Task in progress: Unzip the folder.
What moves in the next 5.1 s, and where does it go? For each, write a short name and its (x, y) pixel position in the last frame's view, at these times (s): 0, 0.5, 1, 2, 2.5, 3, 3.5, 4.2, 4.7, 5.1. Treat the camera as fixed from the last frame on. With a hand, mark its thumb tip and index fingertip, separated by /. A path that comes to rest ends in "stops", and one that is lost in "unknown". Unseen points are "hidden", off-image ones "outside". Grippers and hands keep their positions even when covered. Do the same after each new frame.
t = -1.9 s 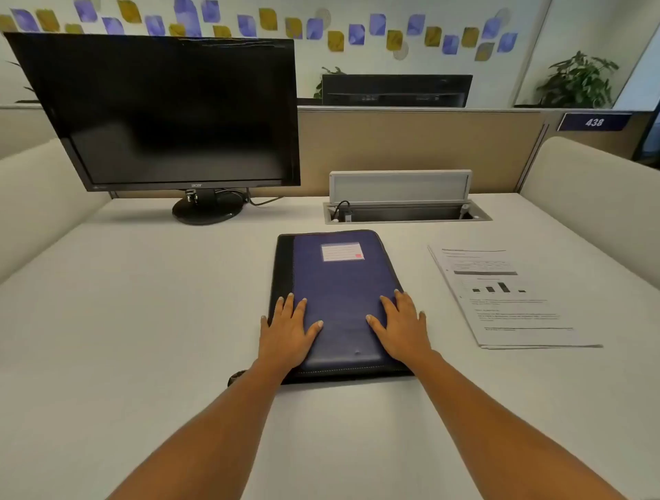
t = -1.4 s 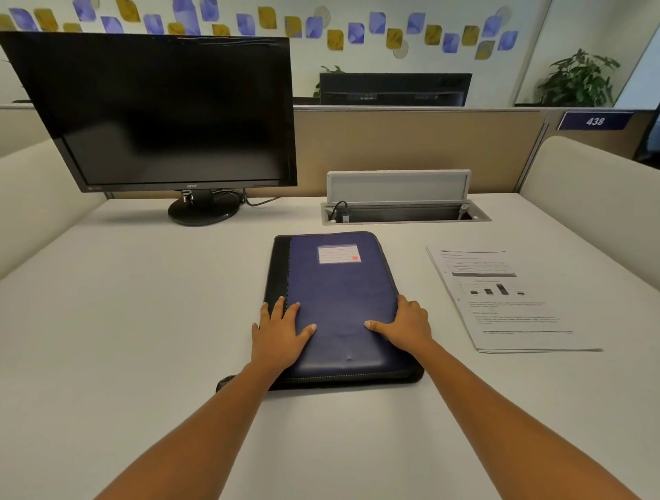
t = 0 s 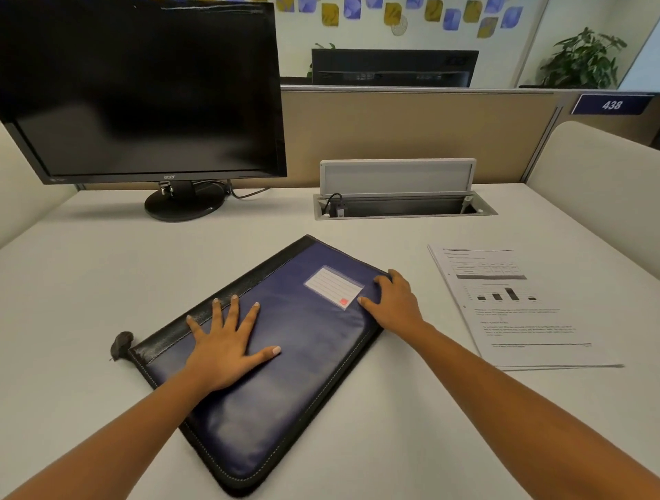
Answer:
blue zippered folder: (268, 340) (261, 351) (246, 354) (244, 349) (242, 353) (239, 351) stops
left hand: (277, 347)/(254, 297) (260, 325)/(249, 288) (328, 304)/(312, 278) (338, 285)/(310, 261) (339, 284)/(310, 262) (339, 285)/(310, 262) (385, 334)/(358, 288) (385, 379)/(362, 307) (385, 375)/(363, 307) (383, 366)/(364, 322)
right hand: (358, 297)/(375, 278) (369, 300)/(384, 304) (371, 305)/(378, 324) (353, 266)/(347, 267) (362, 283)/(357, 285) (370, 302)/(365, 301) (366, 296)/(361, 294) (364, 298)/(361, 297) (370, 310)/(367, 309) (368, 302)/(364, 301)

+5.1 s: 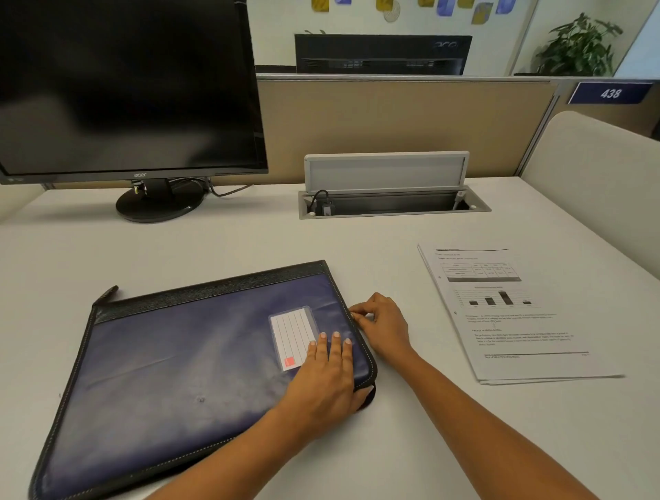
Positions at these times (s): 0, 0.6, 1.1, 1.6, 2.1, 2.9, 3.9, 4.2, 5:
blue zippered folder: (206, 366) (194, 346) (203, 345) (208, 339) (215, 339) (228, 332) (233, 335) (241, 334) (253, 328)
left hand: (367, 382)/(347, 333) (347, 329)/(330, 298) (329, 347)/(316, 311) (338, 328)/(321, 300) (311, 351)/(297, 311) (323, 339)/(305, 315) (266, 379)/(253, 340) (278, 373)/(262, 337) (299, 372)/(277, 334)
right hand: (352, 310)/(349, 308) (355, 315)/(354, 315) (361, 313)/(359, 315) (359, 330)/(359, 330) (368, 323)/(370, 323) (319, 354)/(321, 352) (329, 349)/(330, 353) (313, 366)/(314, 368) (308, 381)/(308, 381)

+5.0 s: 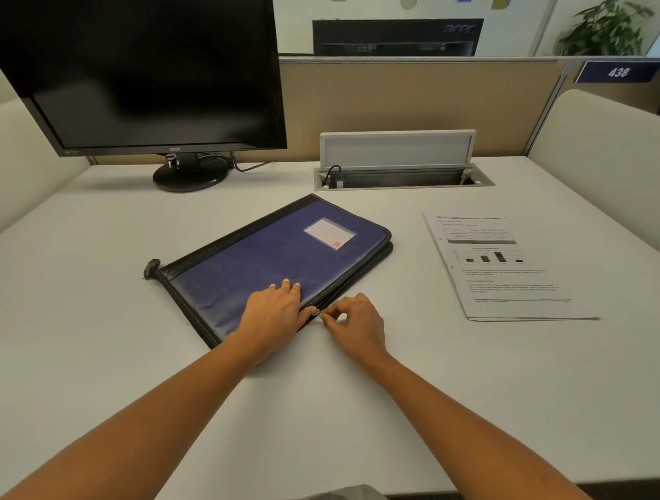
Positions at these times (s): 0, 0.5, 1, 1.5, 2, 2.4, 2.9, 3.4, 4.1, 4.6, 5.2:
blue zippered folder: (276, 268) (279, 268) (279, 268) (282, 268) (287, 266) (291, 263) (299, 261) (310, 258) (331, 254) (337, 253) (339, 256)
left hand: (314, 305)/(296, 276) (299, 325)/(284, 290) (300, 324)/(284, 292) (293, 349)/(283, 299) (304, 339)/(298, 301) (319, 332)/(311, 297) (337, 324)/(324, 292) (364, 321)/(337, 306) (340, 309)/(337, 280) (358, 306)/(349, 289) (321, 298)/(322, 295)
right hand: (321, 311)/(321, 313) (332, 308)/(331, 309) (316, 323)/(315, 324) (323, 321)/(320, 322) (345, 311)/(344, 313) (346, 321)/(344, 322) (342, 335)/(342, 334) (364, 332)/(364, 331) (389, 320)/(390, 321) (341, 329)/(340, 329) (331, 331)/(335, 338)

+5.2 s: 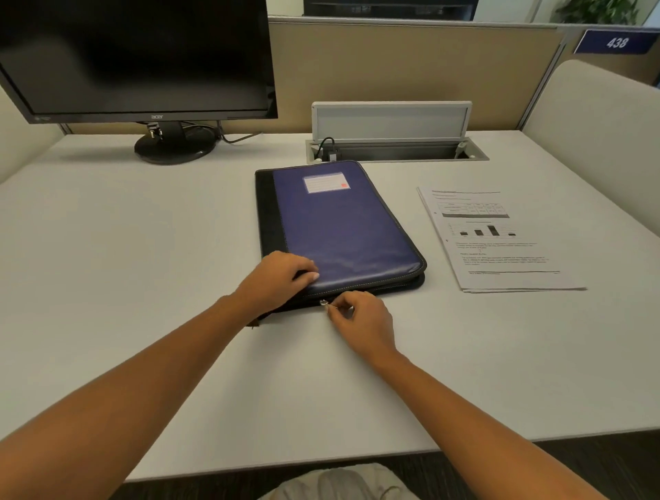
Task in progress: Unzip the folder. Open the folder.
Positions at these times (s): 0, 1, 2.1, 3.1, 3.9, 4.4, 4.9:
left hand: (317, 271)/(318, 268) (278, 313)/(268, 274) (275, 304)/(268, 333) (262, 315)/(256, 328) (237, 318)/(236, 320) (296, 282)/(287, 272) (333, 299)/(310, 265)
right hand: (327, 304)/(331, 310) (278, 312)/(288, 324) (286, 309)/(306, 321) (308, 277)/(303, 256) (308, 275)/(303, 255) (364, 263)/(367, 256) (378, 272)/(410, 256)

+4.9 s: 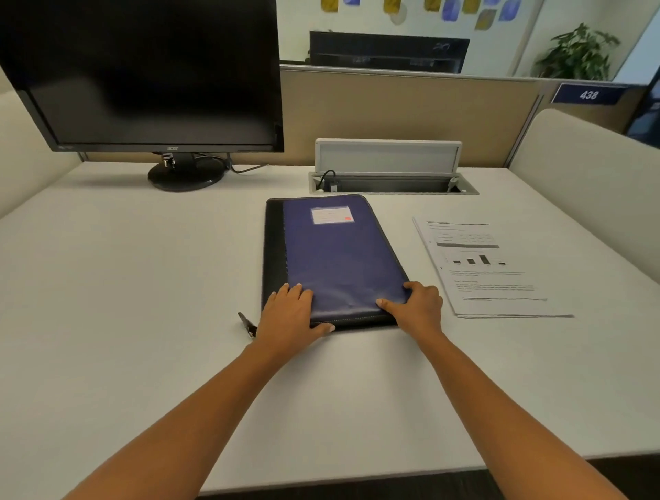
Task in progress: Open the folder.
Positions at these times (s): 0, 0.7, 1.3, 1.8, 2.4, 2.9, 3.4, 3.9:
blue zippered folder: (332, 260) (324, 241) (261, 264) (257, 269) (258, 268) (258, 291) stops
left hand: (334, 322)/(313, 289) (303, 281)/(294, 267) (188, 287)/(213, 299) (171, 309)/(73, 325) (222, 306)/(200, 282) (213, 304)/(199, 315) (296, 281)/(280, 285) (416, 244)/(411, 257)
right hand: (377, 297)/(407, 282) (389, 207)/(378, 200) (348, 308)/(355, 287) (352, 299)/(354, 292) (358, 296)/(357, 290) (373, 297)/(380, 317) (385, 283)/(389, 300) (466, 261)/(466, 265)

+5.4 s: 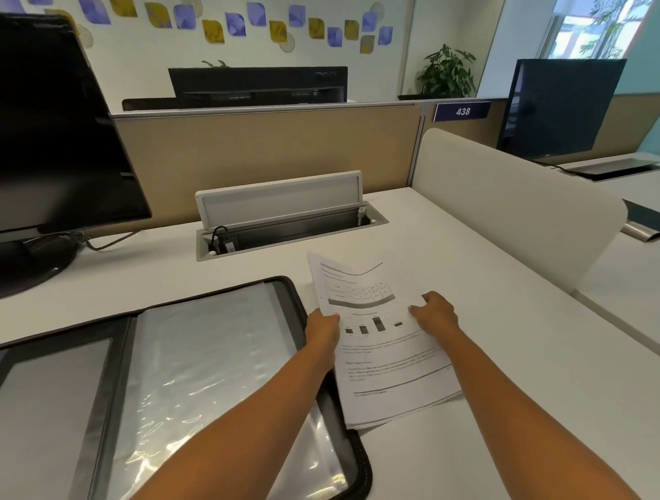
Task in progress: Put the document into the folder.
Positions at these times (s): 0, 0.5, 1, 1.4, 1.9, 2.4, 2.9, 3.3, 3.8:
printed paper document: (376, 332) (273, 272) (172, 273) (180, 264) (213, 241) (233, 210) (224, 212) (221, 197) (213, 194)
left hand: (336, 316)/(341, 308) (222, 259)/(227, 249) (133, 286)/(141, 279) (151, 293)/(152, 290) (137, 306)/(147, 297) (194, 320)/(171, 298) (190, 316)/(174, 295) (191, 302)/(187, 299) (189, 297)/(192, 300)
right hand: (409, 305)/(424, 298) (331, 256)/(336, 249) (243, 274)/(243, 264) (239, 277)/(239, 269) (252, 254)/(255, 249) (262, 233)/(268, 229) (250, 237)/(256, 234) (243, 226)/(247, 219) (234, 225)/(240, 218)

